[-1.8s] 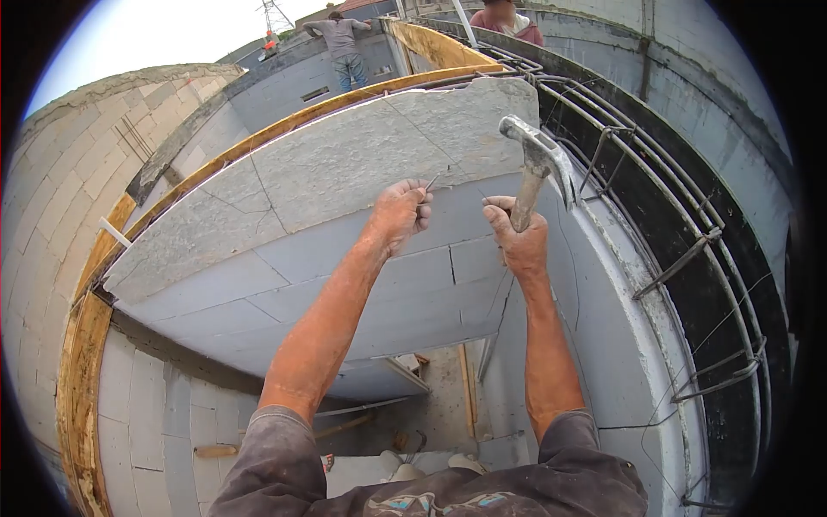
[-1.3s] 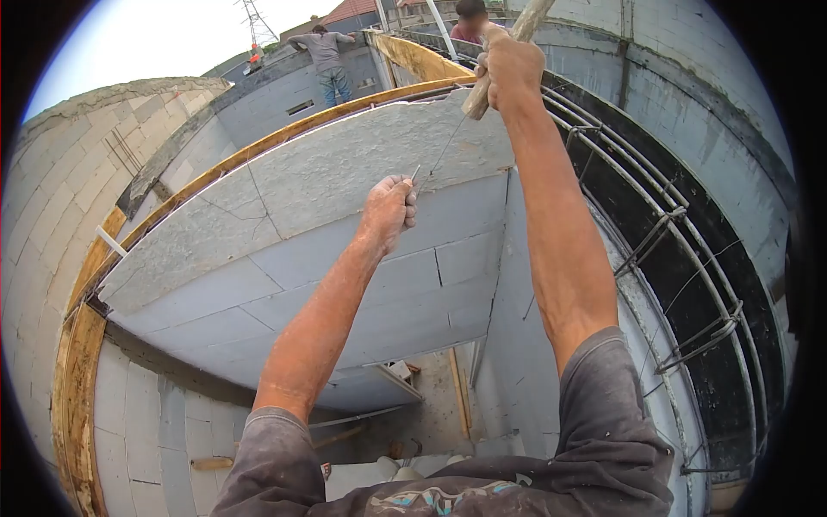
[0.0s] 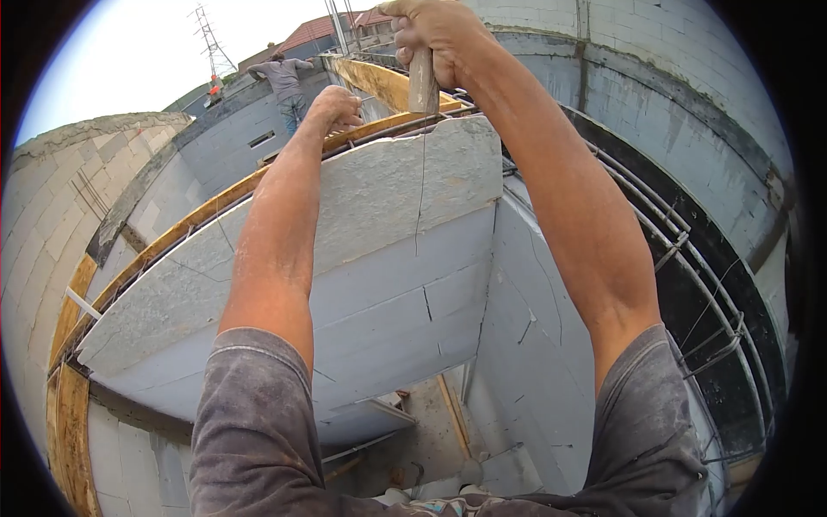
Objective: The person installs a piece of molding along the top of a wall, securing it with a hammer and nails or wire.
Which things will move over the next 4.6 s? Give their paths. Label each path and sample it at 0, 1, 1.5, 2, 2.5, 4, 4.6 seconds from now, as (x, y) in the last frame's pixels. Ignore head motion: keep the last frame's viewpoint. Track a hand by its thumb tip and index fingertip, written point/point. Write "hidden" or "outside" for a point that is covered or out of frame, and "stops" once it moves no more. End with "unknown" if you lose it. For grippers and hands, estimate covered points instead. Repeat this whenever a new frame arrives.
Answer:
claw hammer with wooden handle: (421, 32) (585, 199) (505, 266) (487, 265) (445, 234) (482, 272) (482, 273)
small steel nail: (366, 100) (418, 187) (451, 250) (451, 257) hidden (445, 258) (439, 260)
thin tie wire: (423, 162) (520, 217) (468, 270) (456, 271) (438, 257) (450, 276) (444, 269)
left hand: (352, 127)/(349, 119) (384, 135)/(373, 135) (447, 255)/(448, 259) (450, 258)/(442, 262) (436, 257)/(429, 252) (450, 263)/(448, 260) (434, 250)/(441, 253)
right hand: (387, 5)/(390, 13) (533, 223)/(521, 220) (475, 278)/(469, 276) (459, 275)/(455, 275) (452, 255)/(453, 247) (451, 278)/(447, 276) (454, 277)/(453, 272)

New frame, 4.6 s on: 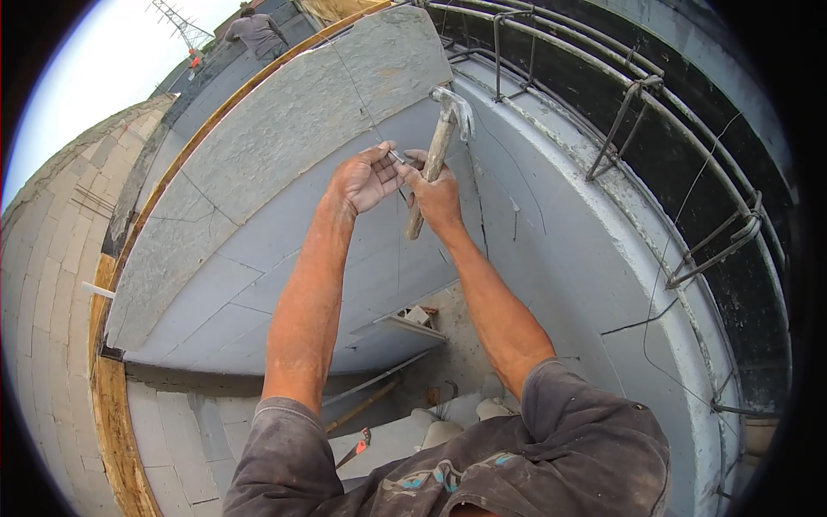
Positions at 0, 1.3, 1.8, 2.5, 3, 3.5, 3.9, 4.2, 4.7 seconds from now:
claw hammer with wooden handle: (435, 158) (423, 184) (418, 181) (411, 124) (440, 151) (492, 217) (499, 241) (496, 252) (489, 267)
small steel nail: (393, 154) (384, 136) stops
thin tie wire: (395, 160) (384, 137) (384, 136) (382, 141) (380, 130) (378, 124) (389, 138) (379, 137) (379, 129)
left hand: (382, 143)/(392, 145) (379, 132)/(389, 130) (380, 133)/(388, 132) (370, 146)/(376, 142) (371, 137)/(369, 135) (394, 134)/(382, 128) (398, 149)/(393, 154) (360, 151)/(367, 151) (370, 133)/(373, 137)
right hand: (403, 165)/(405, 162) (413, 195)/(424, 196) (409, 191)/(421, 194) (389, 146)/(400, 154) (411, 159)/(417, 171) (463, 221)/(469, 232) (475, 247)/(478, 257) (472, 258)/(477, 267) (466, 273)/(472, 283)

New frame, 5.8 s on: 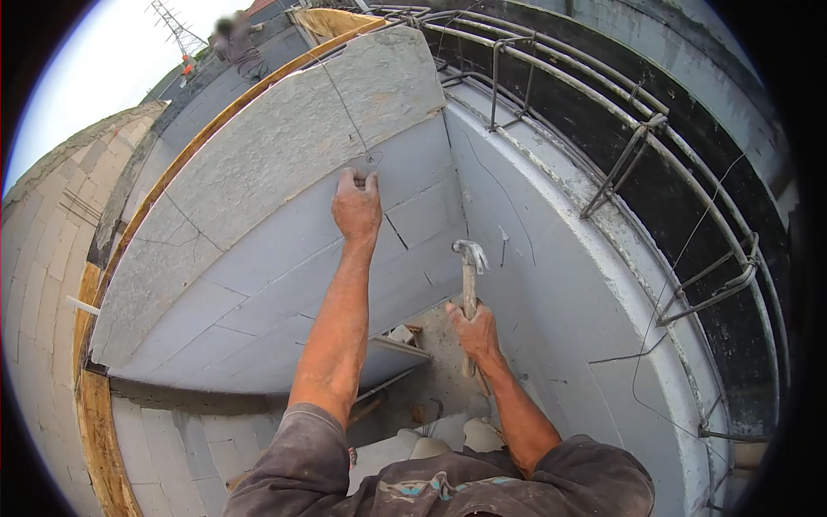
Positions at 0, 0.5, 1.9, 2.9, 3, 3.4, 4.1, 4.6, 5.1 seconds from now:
claw hammer with wooden handle: (469, 295) (426, 226) (409, 206) (401, 208) (410, 213) (408, 211) (443, 310) (481, 350) (394, 196)
left hand: (371, 171)/(362, 179) (352, 169)/(351, 180) (349, 171)/(349, 180) (344, 180)/(345, 171) (344, 181)/(345, 171) (342, 187)/(343, 179) (318, 120)/(288, 75) (320, 122)/(285, 83) (319, 123)/(285, 84)
right hand: (450, 307)/(458, 310) (399, 240)/(415, 240) (399, 220)/(407, 225) (392, 214)/(402, 222) (395, 215)/(403, 221) (393, 218)/(399, 222) (436, 325)/(443, 328) (470, 354)/(481, 351) (421, 174)/(403, 180)

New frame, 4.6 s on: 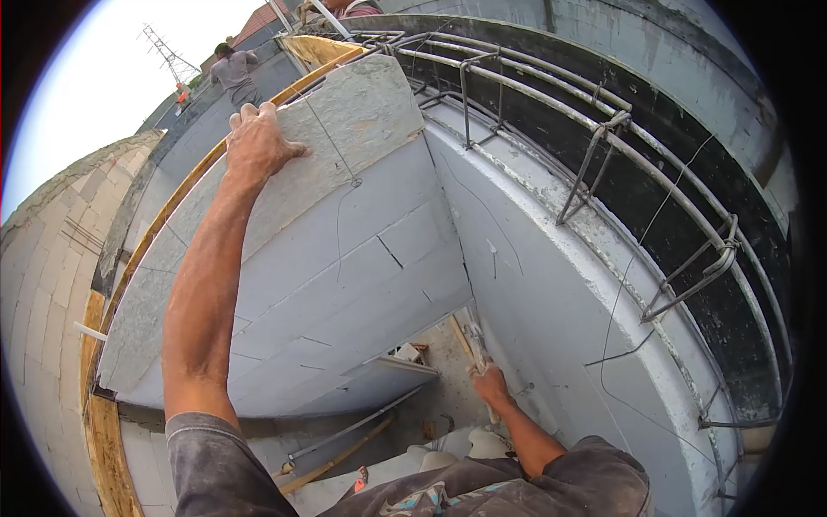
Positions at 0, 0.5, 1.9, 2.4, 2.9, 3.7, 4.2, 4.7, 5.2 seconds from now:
claw hammer with wooden handle: (481, 362) (375, 219) hidden (256, 406) (168, 384) (384, 436) (377, 479) (358, 492) (358, 492)
left hand: (306, 153)/(272, 117) (306, 153)/(271, 118) (397, 509)/(395, 510) (328, 508)/(333, 507) outside outside outside stops
right hand: (469, 366)/(480, 363) (405, 195)/(388, 203) (476, 437)/(482, 438) (253, 422)/(247, 419) (160, 397)/(162, 399) (381, 446)/(381, 438) (368, 487)/(369, 481) (410, 474)/(413, 472) (439, 468)/(442, 468)

